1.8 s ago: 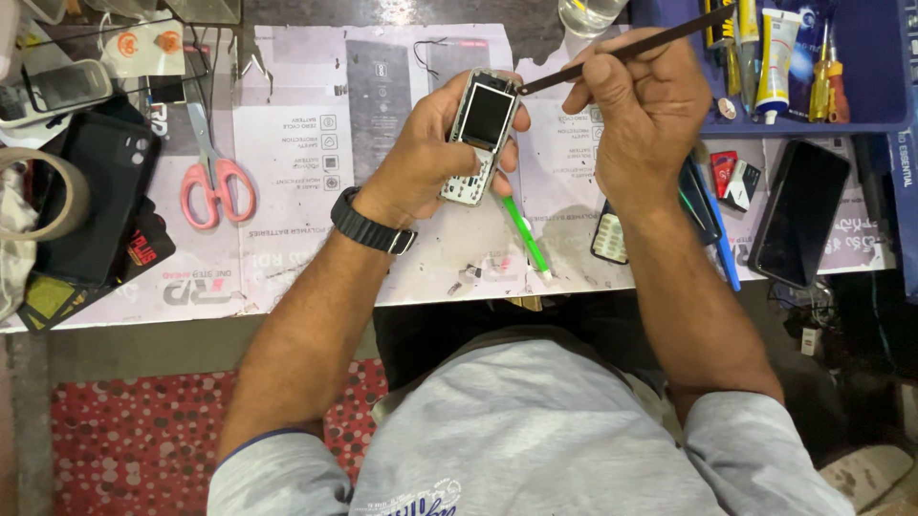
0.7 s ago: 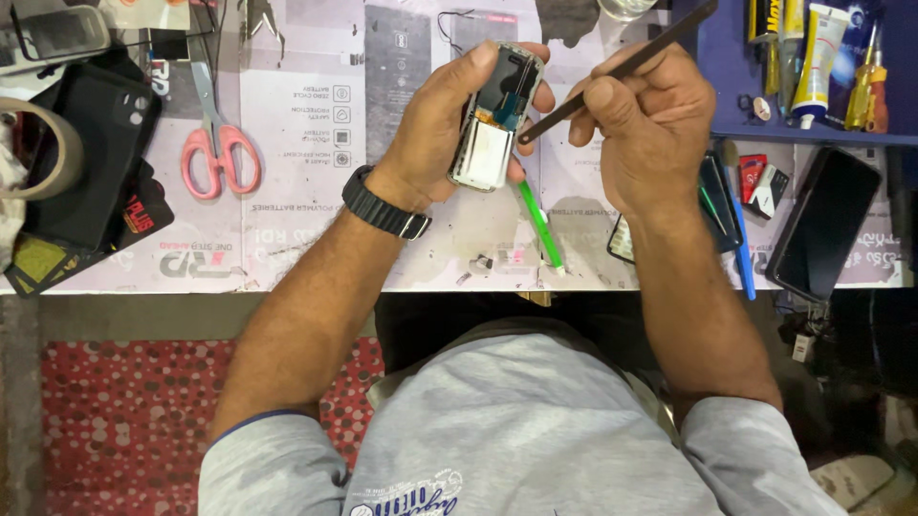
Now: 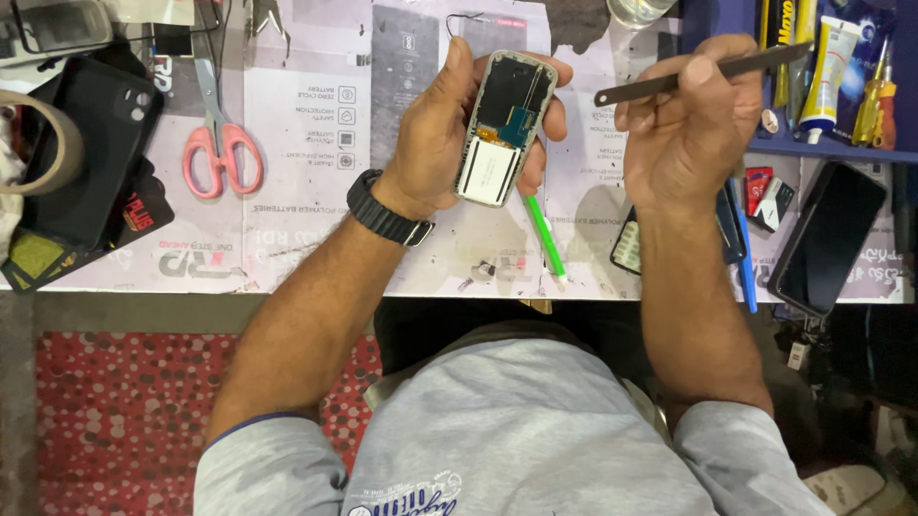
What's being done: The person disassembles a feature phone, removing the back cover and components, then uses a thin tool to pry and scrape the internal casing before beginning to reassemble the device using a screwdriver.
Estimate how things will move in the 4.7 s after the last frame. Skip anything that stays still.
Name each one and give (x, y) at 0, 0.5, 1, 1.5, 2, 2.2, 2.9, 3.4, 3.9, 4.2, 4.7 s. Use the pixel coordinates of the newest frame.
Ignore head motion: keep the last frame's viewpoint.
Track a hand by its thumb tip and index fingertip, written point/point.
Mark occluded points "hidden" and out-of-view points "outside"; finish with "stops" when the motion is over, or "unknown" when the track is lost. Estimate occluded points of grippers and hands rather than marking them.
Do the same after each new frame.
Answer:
opened feature phone body: (505, 129) (510, 130) (512, 136) (529, 146) (485, 113) (483, 107) (501, 134) (498, 137) (502, 142) (499, 143) (492, 135)
dark flat metal blade: (703, 75) (674, 92) (690, 102) (704, 92) (603, 118) (593, 109) (595, 165) stops
left hand: (446, 45)/(559, 81) (484, 57)/(563, 81) (479, 54)/(573, 86) (502, 67)/(581, 108) (457, 43)/(530, 73) (452, 40)/(532, 66) (477, 63)/(570, 89) (473, 66)/(568, 92) (479, 70)/(573, 97) (475, 71)/(569, 99) (468, 62)/(554, 102)
right hand: (701, 63)/(697, 72) (653, 84)/(665, 81) (675, 92)/(685, 87) (691, 78)/(703, 74) (588, 133)/(610, 67) (585, 126)/(597, 56) (596, 118)/(584, 79) (596, 115)/(582, 97) (584, 112)/(577, 93) (581, 112)/(574, 94) (598, 121)/(579, 97)

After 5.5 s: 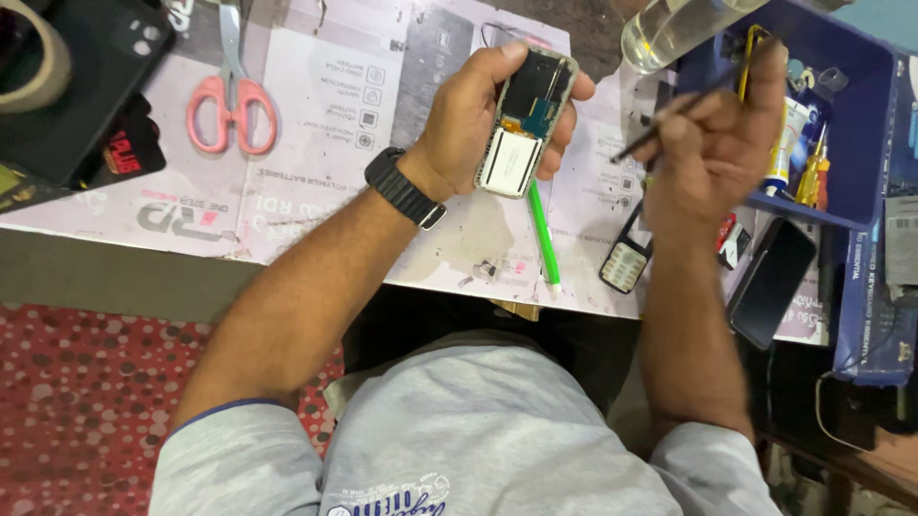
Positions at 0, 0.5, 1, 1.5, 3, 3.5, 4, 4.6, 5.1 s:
opened feature phone body: (526, 120) (531, 113) (538, 127) (538, 127) (541, 134) (538, 133) (507, 112) (529, 116) (533, 121)
dark flat metal blade: (680, 112) (683, 177) (687, 157) (685, 162) (696, 158) (744, 177) (617, 199) (623, 180) (639, 152)
left hand: (511, 47)/(583, 94) (515, 36)/(590, 77) (527, 41)/(600, 92) (525, 45)/(597, 94) (533, 51)/(600, 104) (528, 47)/(595, 102) (478, 28)/(560, 67) (511, 31)/(584, 79) (514, 31)/(578, 74)
right hand: (664, 114)/(743, 54) (654, 162)/(684, 153) (658, 146)/(682, 137) (656, 147)/(684, 135) (667, 143)/(695, 136) (720, 173)/(753, 155) (589, 189)/(612, 179) (596, 177)/(614, 165) (618, 148)/(638, 135)

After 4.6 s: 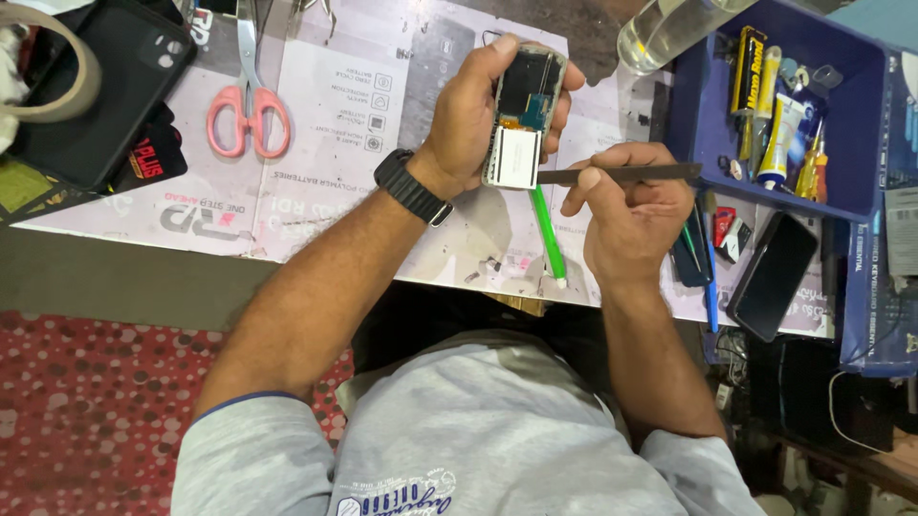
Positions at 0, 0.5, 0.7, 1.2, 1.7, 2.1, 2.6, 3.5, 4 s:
dark flat metal blade: (614, 173) (628, 145) (632, 134) (629, 167) (616, 172) (620, 166) (606, 170) (634, 171) (642, 157)
left hand: (502, 38)/(573, 79) (504, 38)/(567, 75) (505, 35)/(562, 67) (517, 75)/(557, 75) (515, 81)/(549, 77) (521, 93)/(553, 84) (535, 77)/(554, 78) (518, 61)/(559, 83) (519, 63)/(562, 87)
right hand: (589, 172)/(605, 160) (608, 143)/(626, 130) (614, 132)/(630, 121) (609, 158)/(631, 147) (595, 162)/(614, 153) (597, 153)/(616, 146) (574, 160)/(592, 147) (595, 157)/(611, 146) (605, 142)/(621, 133)

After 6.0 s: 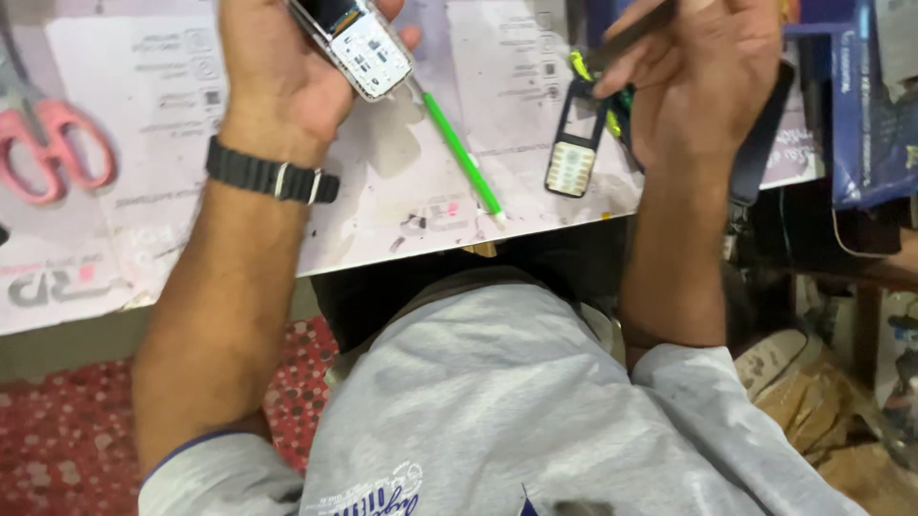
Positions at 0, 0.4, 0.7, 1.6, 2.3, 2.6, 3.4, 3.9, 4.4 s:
opened feature phone body: hidden (343, 15) (343, 2) (392, 36) outside (387, 37) (395, 45) stops
dark flat metal blade: (653, 22) (535, 87) (486, 127) stops
green-handled screwdriver: (644, 145) (644, 145) (644, 145) (485, 98) (522, 28) (551, 19) (500, 33) (496, 38) (508, 39)
right hand: outside (522, 126)/(522, 102) (527, 111)/(538, 87) (554, 90)/(551, 81) (527, 55)/(523, 24) (551, 64)/outside (477, 40)/(477, 27) (468, 51)/(468, 29) (478, 50)/(479, 26)

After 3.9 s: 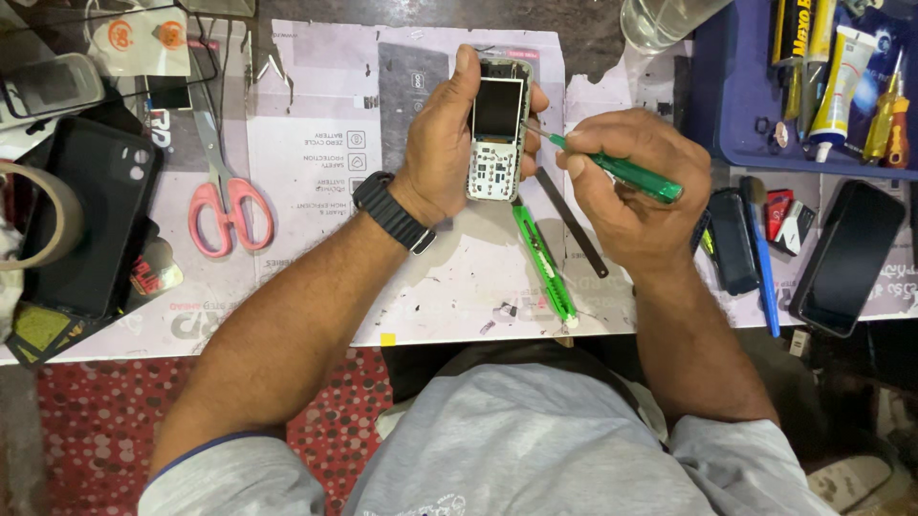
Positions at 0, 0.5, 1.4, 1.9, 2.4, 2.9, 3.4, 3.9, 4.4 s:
green-handled screwdriver: (605, 162) (615, 165) (616, 152) (616, 151) (618, 150) (619, 151) (638, 145) (640, 123) (631, 117)
left hand: (455, 48)/(535, 99) (448, 43)/(539, 109) (455, 47)/(538, 98) (453, 50)/(534, 102) (453, 50)/(536, 110) (454, 49)/(537, 113) (474, 59)/(549, 108) (474, 61)/(547, 102) (479, 66)/(550, 105)
right hand: (571, 155)/(577, 140) (582, 156)/(588, 140) (583, 149)/(587, 131) (585, 151)/(587, 135) (586, 151)/(587, 134) (588, 151)/(587, 134) (612, 136)/(616, 124) (620, 121)/(618, 106) (624, 121)/(617, 109)

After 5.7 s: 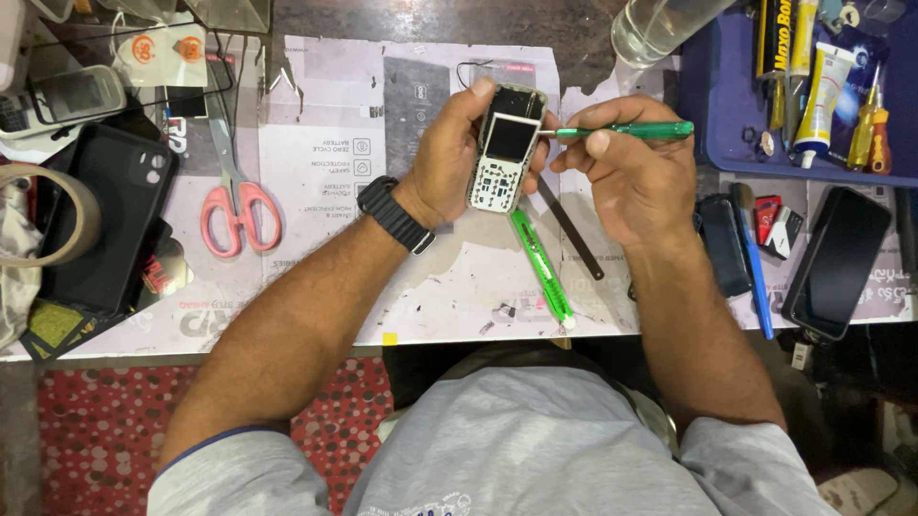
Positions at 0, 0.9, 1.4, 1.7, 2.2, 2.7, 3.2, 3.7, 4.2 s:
opened feature phone body: (506, 149) (500, 144) (500, 145) (498, 143) (486, 134) (491, 128) (553, 139) (515, 153) (511, 144)
green-handled screwdriver: (614, 132) (597, 145) (618, 157) (613, 160) (569, 217) (582, 169) (664, 122) (611, 85) (541, 267)
left hand: (482, 76)/(551, 120) (473, 75)/(542, 118) (465, 70)/(545, 120) (465, 69)/(542, 115) (458, 72)/(526, 92) (463, 69)/(505, 75) (498, 90)/(536, 97) (508, 100)/(560, 138) (482, 80)/(551, 131)
right hand: (599, 136)/(591, 122) (582, 154)/(578, 138) (588, 150)/(598, 140) (580, 153)/(586, 147) (540, 209)/(548, 195) (517, 193)/(560, 153) (609, 155)/(637, 124) (563, 102)/(583, 79) (531, 263)/(516, 242)

